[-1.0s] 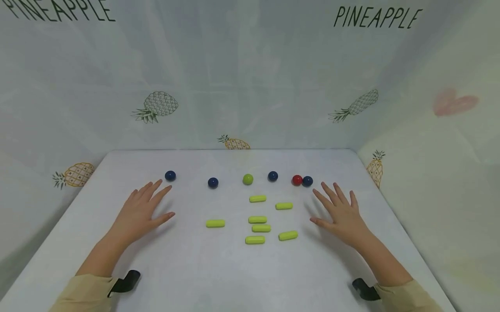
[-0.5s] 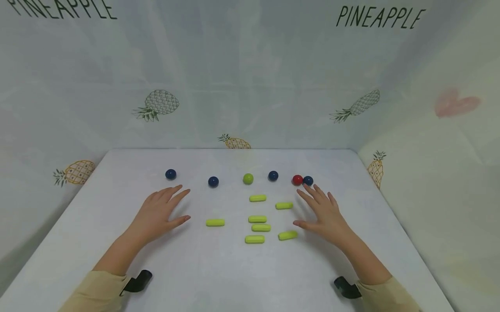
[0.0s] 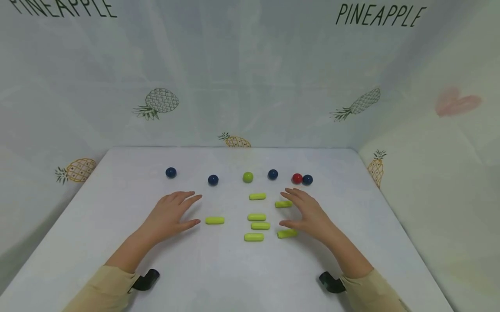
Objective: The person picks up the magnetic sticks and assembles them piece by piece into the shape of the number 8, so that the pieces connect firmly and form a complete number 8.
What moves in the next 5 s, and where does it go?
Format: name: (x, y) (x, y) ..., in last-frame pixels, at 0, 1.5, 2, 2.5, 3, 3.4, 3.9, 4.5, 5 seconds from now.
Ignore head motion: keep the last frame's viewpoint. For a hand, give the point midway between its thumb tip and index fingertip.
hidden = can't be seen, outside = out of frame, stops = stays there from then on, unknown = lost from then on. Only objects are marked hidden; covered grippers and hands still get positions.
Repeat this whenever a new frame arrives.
yellow-green magnetic stick: (215, 220) (215, 220) (215, 220) (215, 219) (210, 209) (205, 197) (199, 189) (197, 186) (195, 184)
left hand: (198, 211) (209, 225) (211, 226) (212, 225) (207, 214) (202, 202) (197, 192) (195, 189) (193, 188)
right hand: (283, 211) (250, 219) (243, 215) (237, 210) (230, 197) (224, 186) (220, 182) (214, 180) (212, 180)

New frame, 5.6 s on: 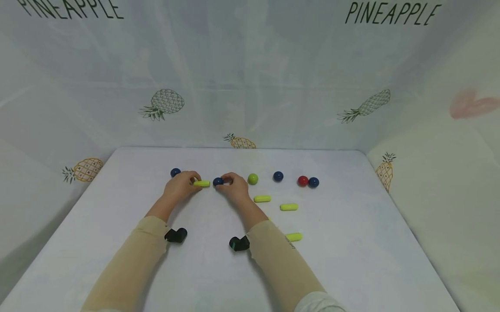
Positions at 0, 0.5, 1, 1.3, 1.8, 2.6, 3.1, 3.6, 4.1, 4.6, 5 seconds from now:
dark blue magnetic ball: (176, 173) (176, 173) (176, 173) (176, 173) (176, 173) (176, 174) (176, 174) (180, 179) (186, 183) (189, 185) (191, 186)
left hand: (199, 186) (201, 185) (199, 184) (191, 185) (178, 183) (174, 174) (174, 175) (178, 178) (184, 183) (187, 186) (189, 187)

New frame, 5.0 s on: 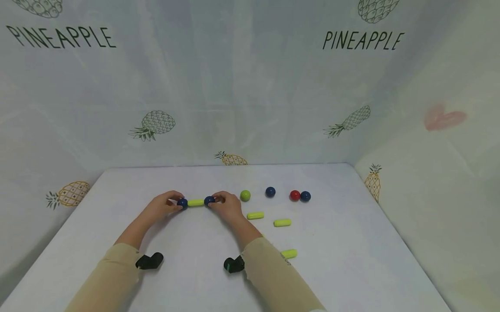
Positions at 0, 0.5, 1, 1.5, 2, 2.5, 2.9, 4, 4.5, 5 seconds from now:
yellow-green magnetic stick: (196, 203) (196, 203) (196, 203) (200, 204) (209, 203) (217, 201) stops
dark blue magnetic ball: (209, 202) (209, 202) (209, 202) (213, 202) (223, 201) (230, 199) stops
dark blue magnetic ball: (182, 204) (182, 204) (182, 204) (186, 205) (196, 204) (203, 204) stops
yellow-green magnetic stick: (255, 216) (255, 216) (255, 216) (255, 216) (255, 216) (255, 216) (255, 216) (240, 217) (225, 219) (213, 221)
left hand: (180, 205) (181, 205) (181, 205) (185, 205) (195, 204) (204, 204) (206, 206) (205, 205) (206, 203) (205, 200)
right hand: (209, 202) (210, 202) (210, 202) (213, 204) (230, 206) (246, 213) (252, 216) (237, 219) (221, 220) (211, 219)

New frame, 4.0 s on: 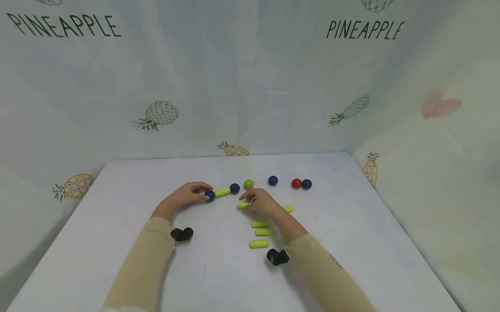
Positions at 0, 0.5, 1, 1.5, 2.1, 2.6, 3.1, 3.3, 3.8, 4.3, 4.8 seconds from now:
yellow-green magnetic stick: (245, 205) (231, 208) (219, 210) (213, 207) stops
right hand: (242, 207) (227, 209) (217, 209) (212, 205) (210, 206) (210, 206) (218, 201) (224, 199) (237, 191) (244, 189) (246, 186)

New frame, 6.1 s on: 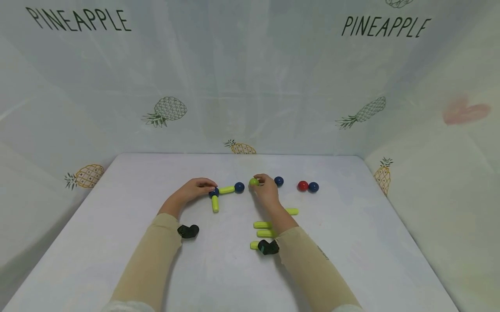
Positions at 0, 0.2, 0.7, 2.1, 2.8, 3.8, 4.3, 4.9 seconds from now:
green magnetic ball: (254, 183) (253, 185) (249, 189) (226, 209) (220, 214) (216, 215) stops
right hand: (253, 182) (253, 184) (248, 188) (223, 209) (218, 216) (216, 217) (224, 214) (248, 210)

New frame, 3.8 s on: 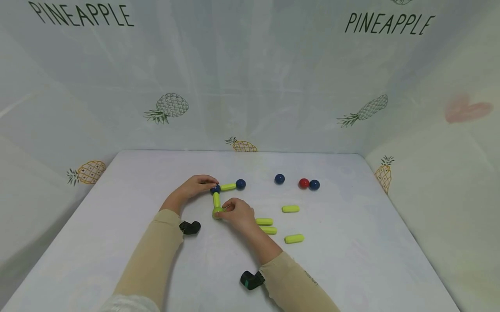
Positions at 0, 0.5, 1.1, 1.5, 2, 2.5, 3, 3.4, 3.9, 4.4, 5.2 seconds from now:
yellow-green magnetic stick: (264, 222) (264, 222) (264, 222) (264, 222) (264, 222) (264, 221) (264, 219) (257, 217) (248, 212) (238, 211) (228, 211)
right hand: (218, 214) (226, 211) (250, 207) (258, 212) (261, 219) (262, 222) (261, 221) (254, 219) (245, 214) (234, 213) (225, 212)

